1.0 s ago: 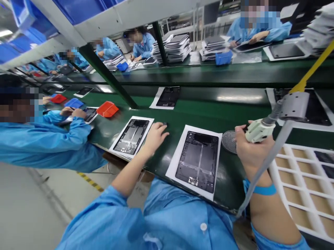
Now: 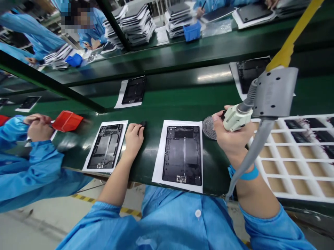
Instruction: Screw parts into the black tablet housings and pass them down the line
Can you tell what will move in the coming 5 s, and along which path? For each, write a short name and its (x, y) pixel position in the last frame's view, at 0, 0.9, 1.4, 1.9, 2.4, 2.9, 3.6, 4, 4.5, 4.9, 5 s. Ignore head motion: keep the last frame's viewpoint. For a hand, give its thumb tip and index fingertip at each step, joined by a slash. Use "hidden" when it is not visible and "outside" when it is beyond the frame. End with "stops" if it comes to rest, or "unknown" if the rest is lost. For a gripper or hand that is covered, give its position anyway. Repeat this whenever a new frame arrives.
pale green electric screwdriver: (237, 117) (236, 118) (235, 119) (242, 114) (250, 111) (247, 95) (254, 98) (221, 103) (231, 102) (249, 95) (249, 95)
small black wired module: (142, 125) (143, 125) (142, 127) (193, 128) hidden hidden hidden hidden hidden hidden hidden
left hand: (142, 127)/(143, 127) (145, 127)/(144, 125) (139, 130)/(141, 130) (193, 124)/(192, 126) (198, 126)/(198, 127) (200, 125)/(200, 127) stops
right hand: (213, 118)/(221, 114) (210, 120)/(220, 119) (210, 121)/(219, 122) (215, 115)/(223, 107) (219, 111)/(231, 101) (220, 97)/(236, 87) (219, 102)/(237, 84) (199, 106)/(213, 96) (207, 102)/(221, 93) (226, 94)/(238, 90) (226, 94)/(238, 90)

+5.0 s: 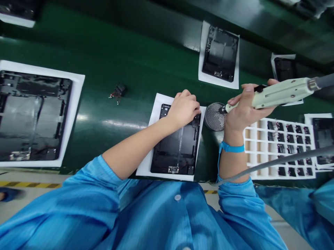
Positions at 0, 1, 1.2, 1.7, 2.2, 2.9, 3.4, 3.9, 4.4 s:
pale green electric screwdriver: (278, 94) (276, 94) (286, 98) (252, 97) (267, 99) (265, 99) (253, 98) (236, 96) (267, 118)
left hand: (199, 110)/(197, 112) (199, 109)/(197, 112) (198, 109)/(197, 112) (197, 108)/(196, 112) (194, 115)/(201, 115) (198, 117)/(199, 118) (195, 121)/(207, 103) (192, 119)/(200, 110) (151, 145)/(142, 126)
right hand: (253, 84)/(266, 83) (251, 84)/(264, 82) (256, 86)/(272, 83) (224, 90)/(238, 84) (233, 89)/(249, 80) (233, 91)/(247, 84) (225, 93)/(241, 84) (208, 93)/(222, 83) (240, 107)/(252, 102)

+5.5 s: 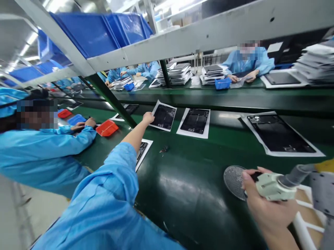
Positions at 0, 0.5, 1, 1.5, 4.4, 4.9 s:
pale green electric screwdriver: (274, 187) (269, 184) (268, 181) (269, 182) (274, 183) (288, 160)
black tablet housing on white sheet: (163, 116) (140, 114) stops
black tablet housing on white sheet: (195, 122) (193, 121) (193, 137) (190, 194) (195, 190) (195, 190)
small black wired module: hidden hidden hidden (164, 150) (211, 166) hidden
left hand: (160, 118)/(158, 116) (185, 124)/(181, 125) (185, 138)/(184, 131) (172, 178)/(175, 171) (216, 163)/(215, 161) (216, 160)/(214, 162)
right hand: (241, 173)/(252, 171) (240, 172)/(250, 170) (240, 170)/(248, 168) (240, 171)/(248, 169) (243, 170)/(254, 169) (248, 149)/(268, 147)

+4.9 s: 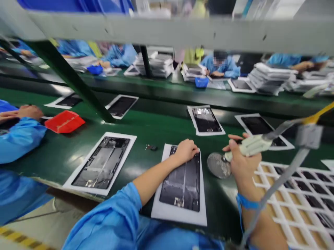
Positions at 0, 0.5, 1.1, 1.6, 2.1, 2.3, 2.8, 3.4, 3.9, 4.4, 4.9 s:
pale green electric screwdriver: (253, 146) (238, 143) (236, 143) (236, 143) (221, 140) (220, 140) (239, 145) (236, 144) (235, 144) (240, 144) (217, 138)
right hand: (229, 140)/(239, 138) (219, 137)/(228, 135) (217, 137)/(226, 136) (218, 137)/(228, 135) (205, 135)/(214, 133) (203, 135)/(212, 133) (215, 137)/(225, 137) (218, 138)/(226, 137) (216, 137)/(226, 137) (217, 136)/(229, 134) (201, 134)/(210, 132)

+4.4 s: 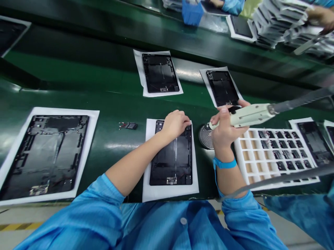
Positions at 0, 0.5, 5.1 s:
pale green electric screwdriver: (249, 116) (219, 108) hidden
left hand: (188, 122)/(189, 123) (185, 121)/(187, 124) (129, 126)/(131, 125)
right hand: (221, 105)/(233, 101) (197, 103)/(207, 99) unknown

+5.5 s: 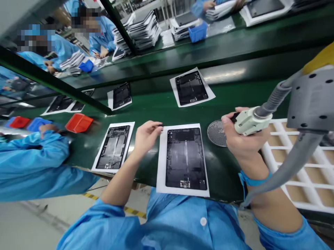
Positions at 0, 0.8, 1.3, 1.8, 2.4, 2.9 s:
pale green electric screwdriver: (252, 121) (261, 112) (240, 100) (242, 100) (218, 106) (211, 108)
left hand: (163, 127)/(163, 126) (198, 128)/(198, 130) stops
right hand: (220, 120)/(231, 116) (226, 110)/(241, 103) (214, 101)/(228, 92) (213, 103)/(228, 93) (197, 109)/(208, 100) (190, 111)/(201, 105)

